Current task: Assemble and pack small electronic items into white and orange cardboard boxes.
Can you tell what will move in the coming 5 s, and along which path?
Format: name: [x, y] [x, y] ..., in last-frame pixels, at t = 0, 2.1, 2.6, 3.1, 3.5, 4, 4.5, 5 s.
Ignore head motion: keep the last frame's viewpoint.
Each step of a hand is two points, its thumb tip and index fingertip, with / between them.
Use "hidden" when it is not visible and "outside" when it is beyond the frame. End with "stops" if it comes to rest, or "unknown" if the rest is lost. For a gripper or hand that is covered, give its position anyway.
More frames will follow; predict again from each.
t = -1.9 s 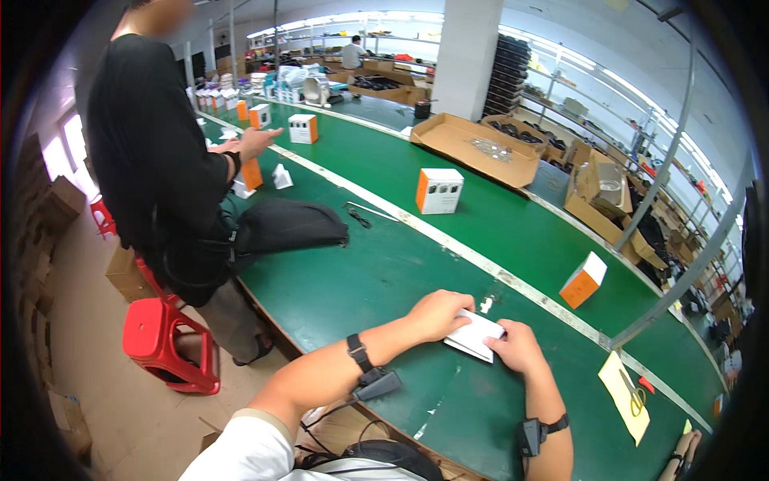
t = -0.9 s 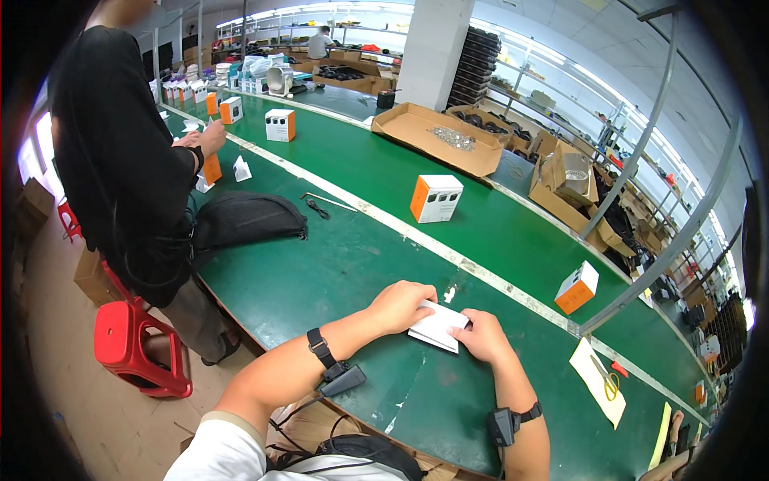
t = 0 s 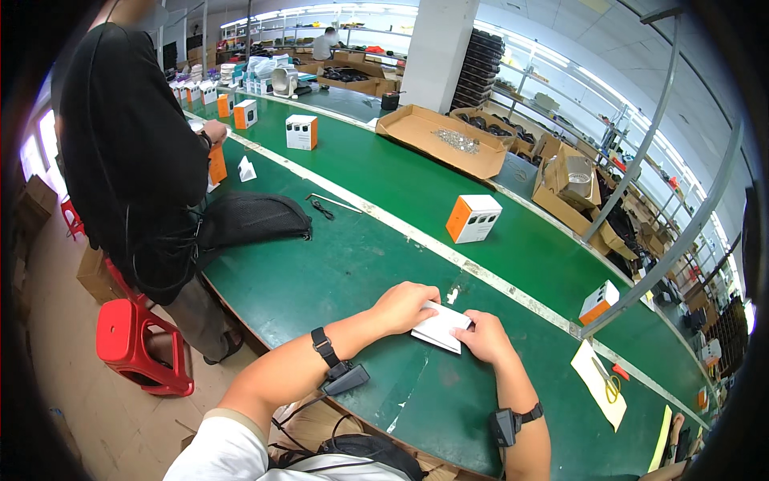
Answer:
folded black-and-white instruction leaflet: [442, 323] [445, 324] [445, 325] [446, 325] [446, 325] [443, 326] [431, 318] [490, 285]
right hand: [451, 332]/[462, 327] [454, 333]/[463, 328] [455, 332]/[463, 327] [454, 333]/[463, 329] [455, 332]/[464, 329] [452, 333]/[457, 320] [449, 328]/[455, 315] [500, 292]/[503, 288]

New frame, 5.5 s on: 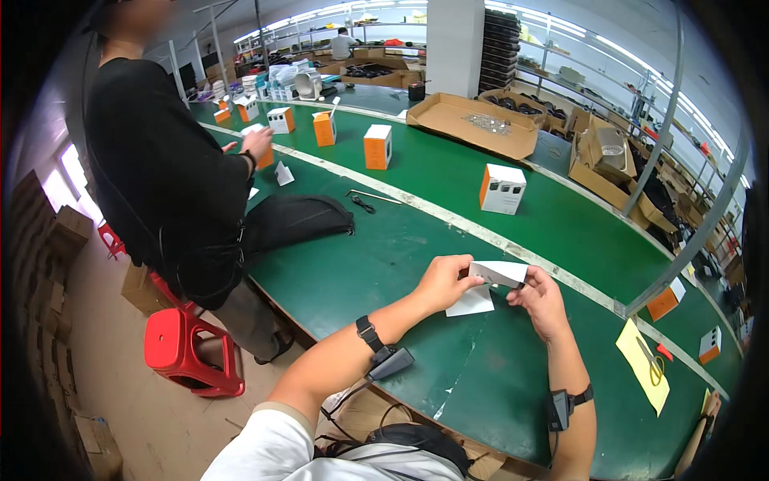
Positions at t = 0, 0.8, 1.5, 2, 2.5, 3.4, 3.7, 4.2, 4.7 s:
folded black-and-white instruction leaflet: [497, 273] [515, 272] [504, 281] [505, 282] [504, 280] [500, 280] stops
left hand: [481, 280]/[470, 274] [485, 282]/[485, 280] [483, 291]/[480, 282] [472, 293]/[478, 284] [473, 294]/[477, 285] [469, 294]/[473, 287] [466, 294]/[471, 286] [463, 293]/[469, 285] [463, 290]/[469, 278]
right hand: [517, 282]/[514, 274] [521, 284]/[522, 282] [513, 295]/[512, 291] stops

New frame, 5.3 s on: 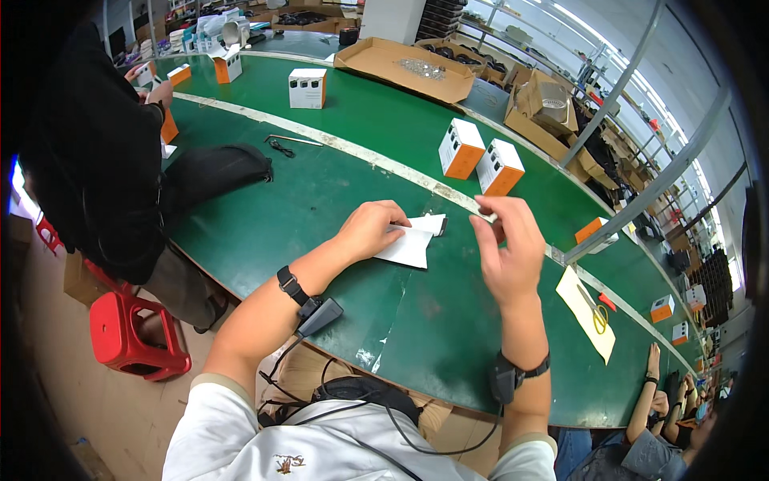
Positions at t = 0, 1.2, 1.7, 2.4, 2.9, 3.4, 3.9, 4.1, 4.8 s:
folded black-and-white instruction leaflet: [424, 225] [419, 227] [415, 224] [415, 228] [417, 231] [431, 237] [443, 239] [441, 242] [415, 254]
folded white instruction leaflet: [406, 249] [393, 247] [377, 245] stops
white and orange cardboard box: [228, 67] [228, 67] [228, 67] [228, 67] [228, 67] [228, 67] [312, 74] [317, 84] [335, 215]
left hand: [398, 233]/[404, 225] [394, 233]/[399, 224] [399, 235]/[405, 221] [400, 230]/[402, 222] [400, 224]/[402, 220] [406, 218]/[412, 202] [312, 86]/[311, 68] [309, 81]/[309, 75] [286, 209]/[295, 195]
right hand: [472, 219]/[480, 202] [407, 314]/[374, 286] [440, 262]/[442, 208] [453, 257]/[451, 202] [449, 249]/[451, 206] [439, 246]/[446, 235] [451, 244]/[452, 243] [448, 250]/[451, 246] [427, 249]/[425, 244]

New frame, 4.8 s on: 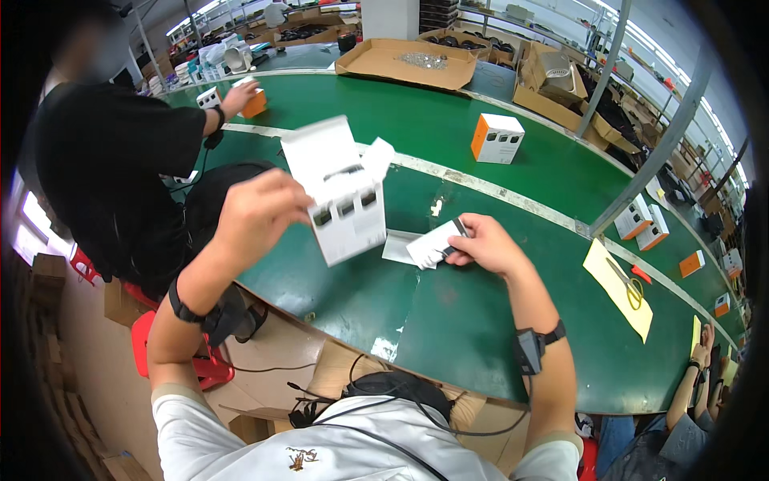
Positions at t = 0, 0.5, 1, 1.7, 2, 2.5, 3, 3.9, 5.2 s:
folded black-and-white instruction leaflet: [437, 244] [516, 193] [439, 268] [414, 278] [413, 282] [417, 282] [404, 281] [398, 279] hidden
white and orange cardboard box: [347, 214] [403, 323] [374, 333] [333, 338] [329, 335] [340, 324] [332, 313] [334, 310] [371, 301]
left hand: [300, 214]/[306, 200] [377, 321]/[389, 309] [408, 330]/[408, 298] [406, 331]/[408, 302] [404, 332]/[408, 302] [394, 331]/[401, 314] [393, 325]/[407, 306] [386, 330]/[407, 307] [385, 313]/[389, 279]
right hand: [449, 237]/[446, 233] [519, 200]/[522, 189] [449, 277]/[457, 260] [436, 282]/[437, 277] [437, 280]/[436, 278] [438, 279]/[435, 272] [430, 281]/[426, 277] [430, 289]/[427, 284] [408, 323]/[403, 294]

